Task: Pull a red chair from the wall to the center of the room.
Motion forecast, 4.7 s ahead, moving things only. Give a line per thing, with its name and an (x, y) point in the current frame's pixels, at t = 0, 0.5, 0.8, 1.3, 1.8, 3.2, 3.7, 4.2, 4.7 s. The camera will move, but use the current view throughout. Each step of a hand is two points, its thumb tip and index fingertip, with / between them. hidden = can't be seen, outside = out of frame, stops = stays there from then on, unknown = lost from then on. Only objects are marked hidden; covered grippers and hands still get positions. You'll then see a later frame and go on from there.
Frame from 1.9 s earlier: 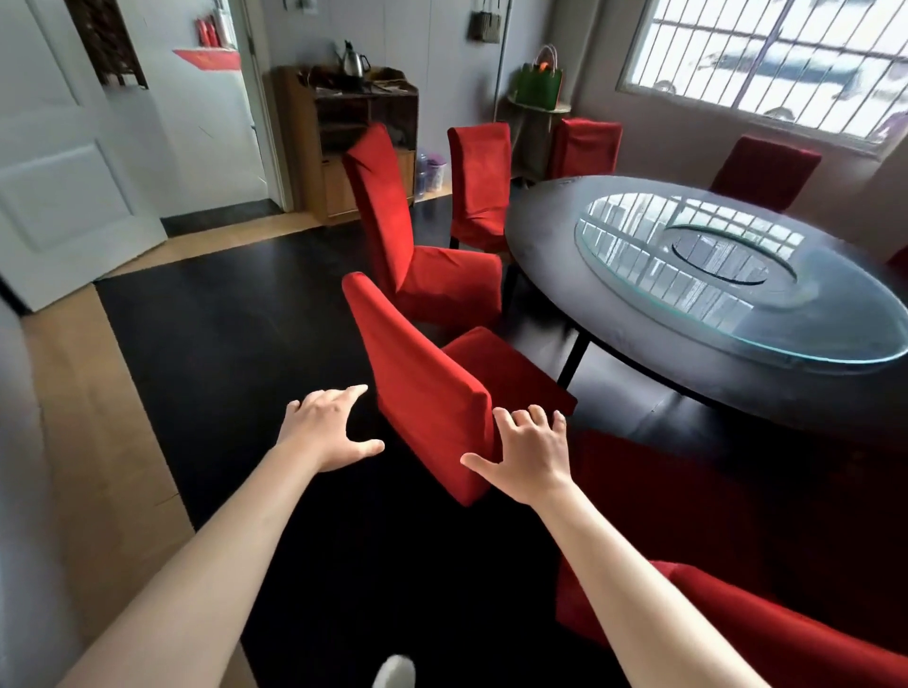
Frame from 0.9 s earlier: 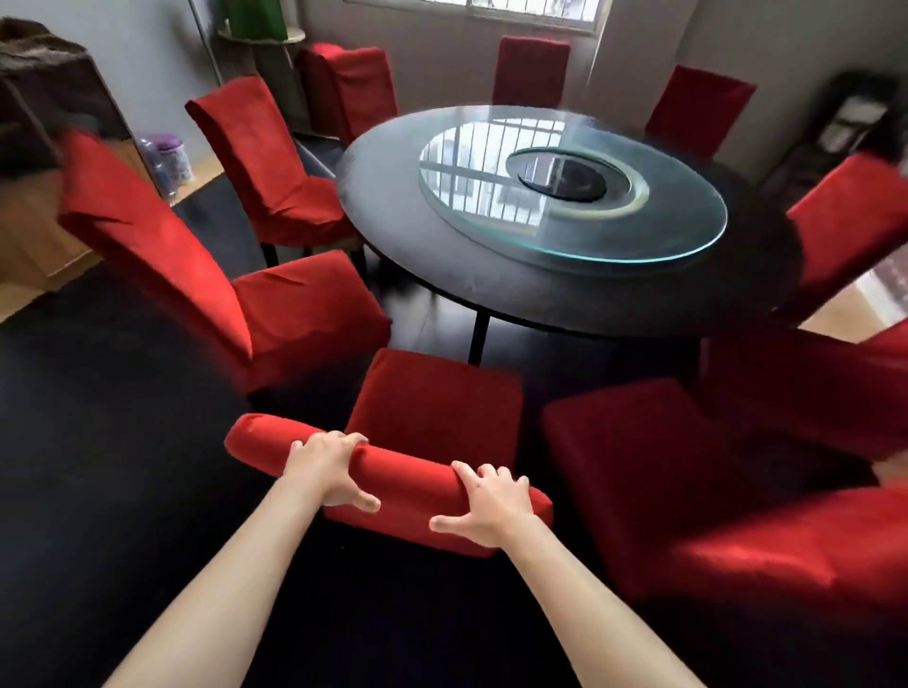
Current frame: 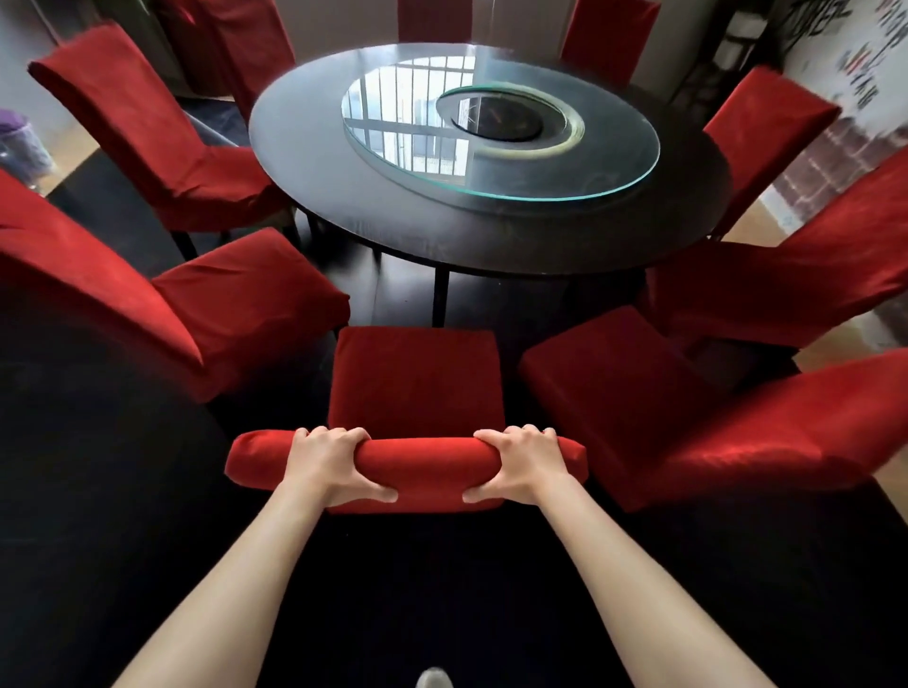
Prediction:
red covered chair: (414, 437) (408, 455) (411, 464) (409, 463) (385, 436) (383, 462) (384, 446) (393, 438) (383, 439)
left hand: (400, 494)/(373, 443) (362, 521)/(347, 464) (373, 539)/(351, 485) (373, 538)/(351, 477) (308, 485)/(301, 427) (298, 542)/(295, 466) (302, 511)/(299, 440) (311, 501)/(308, 432) (283, 501)/(288, 431)
right hand: (460, 499)/(474, 435) (427, 533)/(457, 467) (440, 552)/(462, 478) (443, 545)/(468, 469) (369, 502)/(408, 451) (368, 549)/(410, 498) (367, 521)/(405, 472) (373, 509)/(413, 465) (345, 513)/(389, 474)

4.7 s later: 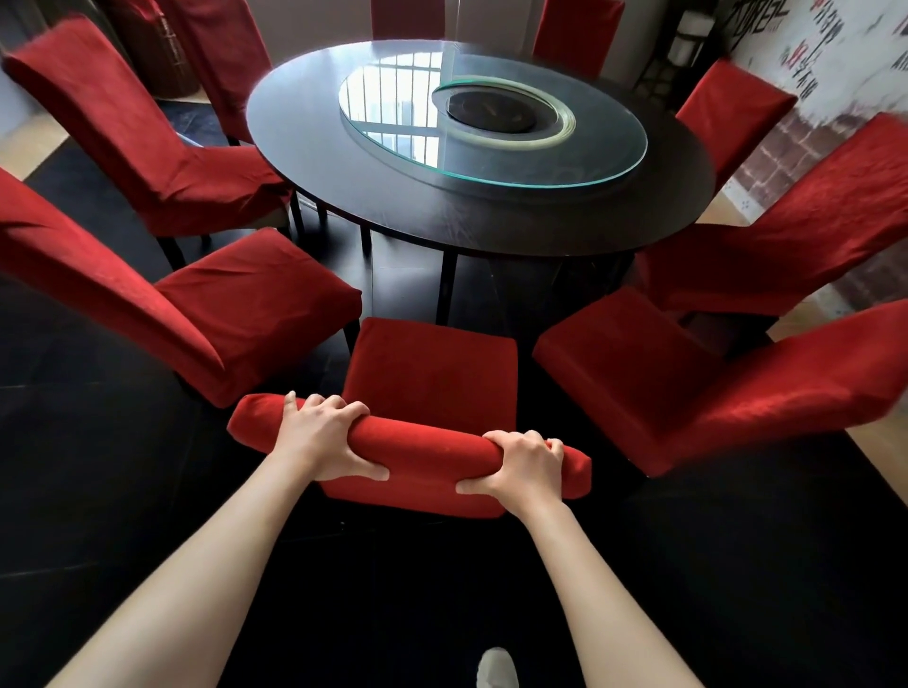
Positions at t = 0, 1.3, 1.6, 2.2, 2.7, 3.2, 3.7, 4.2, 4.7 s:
red covered chair: (423, 426) (425, 426) (403, 407) stops
red covered chair: (191, 309) (191, 309) (191, 309) (191, 309) (191, 309) (191, 309) (191, 309) (210, 297) (212, 299)
left hand: (391, 475)/(370, 413) (398, 471)/(374, 409) (381, 442)/(351, 386) (48, 344)/(3, 287) outside outside outside outside outside
right hand: (450, 481)/(478, 444) (459, 476)/(483, 433) (449, 469)/(476, 409) (181, 391)/(213, 309) outside outside outside outside/(13, 170) outside/(43, 205)

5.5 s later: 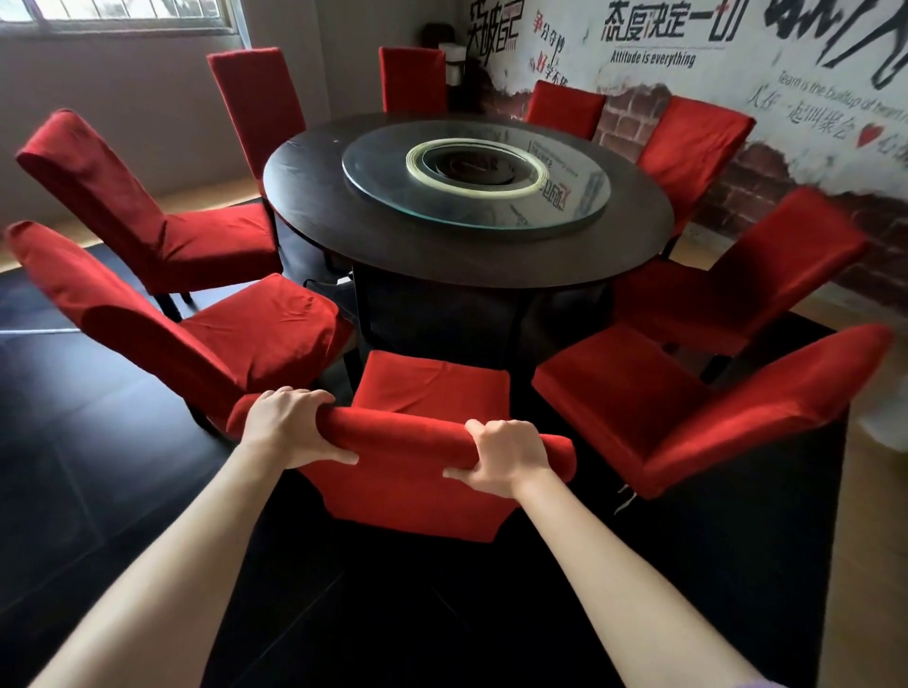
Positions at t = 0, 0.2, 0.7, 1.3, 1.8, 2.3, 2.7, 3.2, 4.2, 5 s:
red covered chair: (418, 447) (425, 445) (430, 445) (412, 443) (415, 443) (419, 441) (411, 445) (426, 464) stops
left hand: (365, 459)/(336, 392) (385, 458)/(353, 395) (400, 456)/(369, 401) (346, 445)/(333, 390) (345, 448)/(333, 391) (349, 447)/(334, 385) (296, 441)/(278, 361) (100, 389)/(80, 313) (7, 294)/(5, 241) (3, 272)/(46, 233)
right hand: (443, 468)/(479, 437) (462, 463)/(497, 430) (479, 456)/(510, 423) (428, 458)/(467, 429) (430, 456)/(471, 428) (433, 455)/(474, 425) (397, 458)/(426, 393) (173, 398)/(212, 334) (33, 293)/(80, 262) (19, 284)/(79, 270)

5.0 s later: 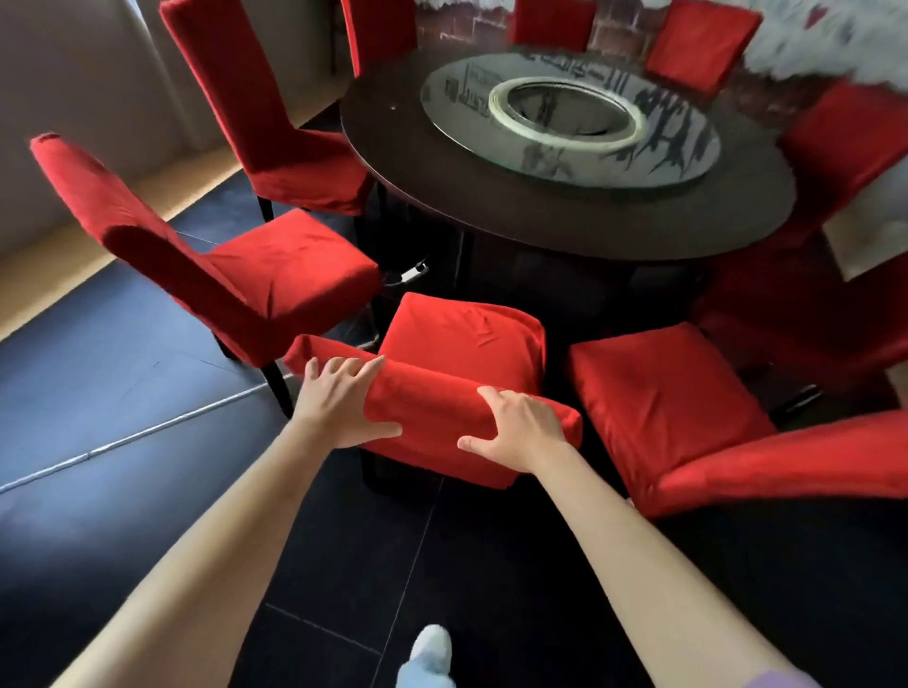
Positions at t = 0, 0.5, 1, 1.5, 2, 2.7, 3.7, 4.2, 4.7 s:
red covered chair: (443, 397) (442, 394) (443, 395) (442, 407) (424, 407) (427, 401) (428, 400) (422, 399) (420, 393)
left hand: (400, 429)/(382, 352) (398, 417)/(389, 350) (397, 414)/(385, 361) (398, 438)/(379, 386) (349, 430)/(353, 373) (337, 413)/(352, 361) (332, 409)/(348, 358) (322, 410)/(331, 346) (181, 335)/(166, 269)
right hand: (457, 436)/(482, 386) (455, 429)/(487, 379) (459, 428)/(491, 390) (464, 445)/(504, 410) (414, 447)/(466, 418) (400, 432)/(455, 400) (393, 428)/(449, 395) (387, 429)/(431, 381) (253, 350)/(287, 299)

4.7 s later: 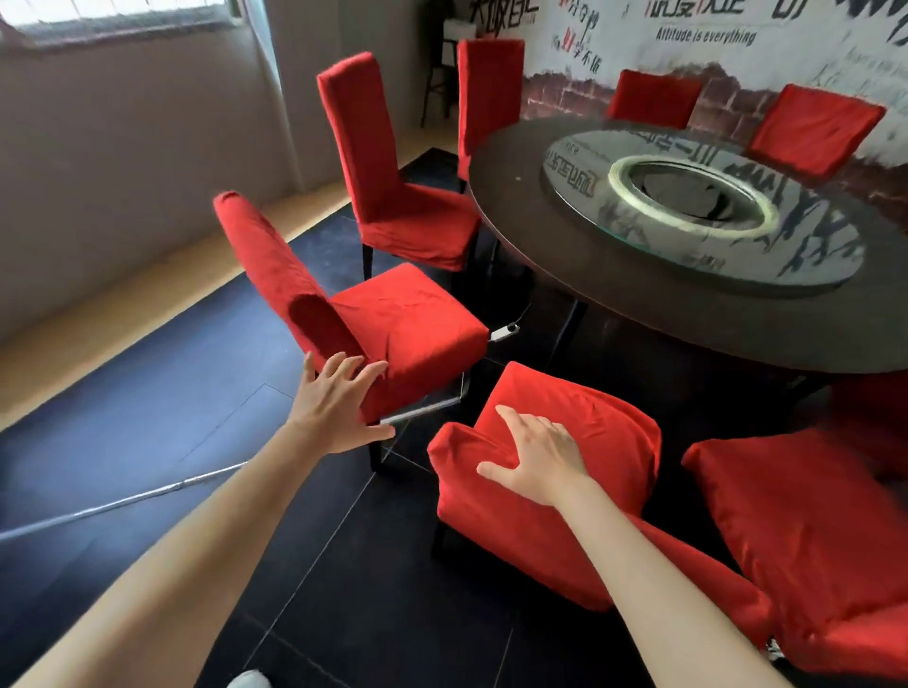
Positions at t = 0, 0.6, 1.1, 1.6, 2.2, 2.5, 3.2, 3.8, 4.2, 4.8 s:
left hand: (395, 430)/(383, 357) (190, 325)/(187, 263) (213, 272)/(216, 224) (237, 258)/(256, 217) (247, 264)/(288, 234) (249, 264)/(285, 248) (246, 270)/(278, 253) (240, 244)/(283, 236) (241, 233)/(284, 228) (227, 229)/(267, 223)
right hand: (476, 462)/(500, 402) (260, 348)/(298, 298) (246, 284)/(281, 248) (251, 273)/(293, 248) (260, 279)/(308, 265) (271, 286)/(314, 273) (275, 293)/(321, 287) (263, 270)/(308, 269) (260, 258)/(302, 260) (233, 264)/(266, 263)

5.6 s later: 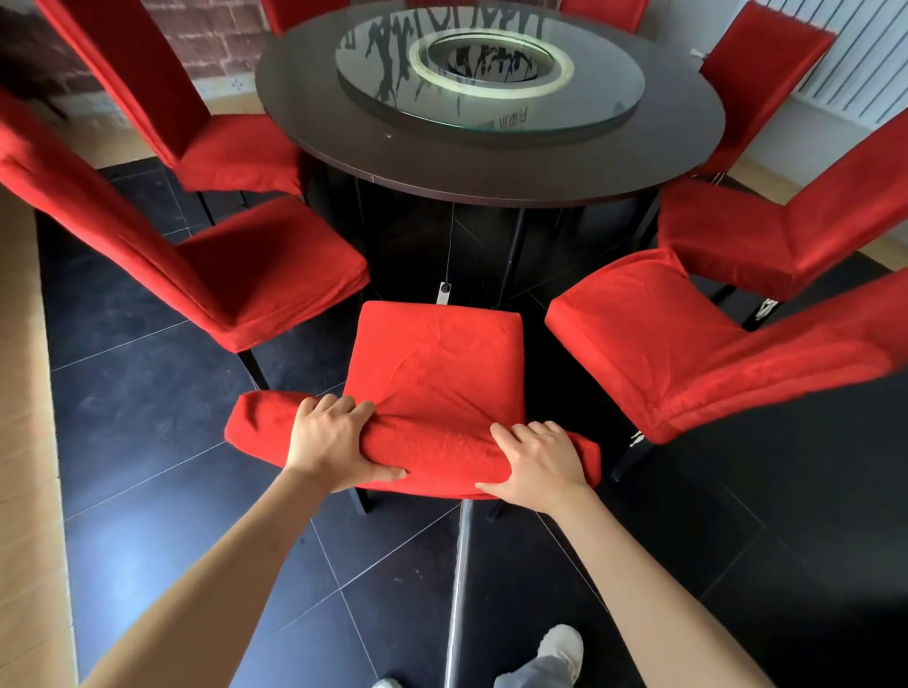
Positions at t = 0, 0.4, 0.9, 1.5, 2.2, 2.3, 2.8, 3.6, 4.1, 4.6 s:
red covered chair: (426, 414) (428, 408) (423, 409) (427, 405) (426, 404) (425, 403) (432, 400) (420, 372) stops
left hand: (405, 479)/(366, 427) (413, 464)/(370, 417) (398, 466)/(364, 409) (404, 459)/(370, 402) (409, 457)/(376, 396) (409, 459)/(375, 398) (341, 435)/(313, 361) (20, 266)/outside outside outside
right hand: (479, 495)/(505, 438) (485, 479)/(509, 425) (472, 480)/(497, 426) (479, 473)/(504, 419) (479, 474)/(505, 423) (479, 475)/(506, 424) (411, 448)/(437, 382) (88, 282)/(127, 228) (12, 168)/(40, 118) outside

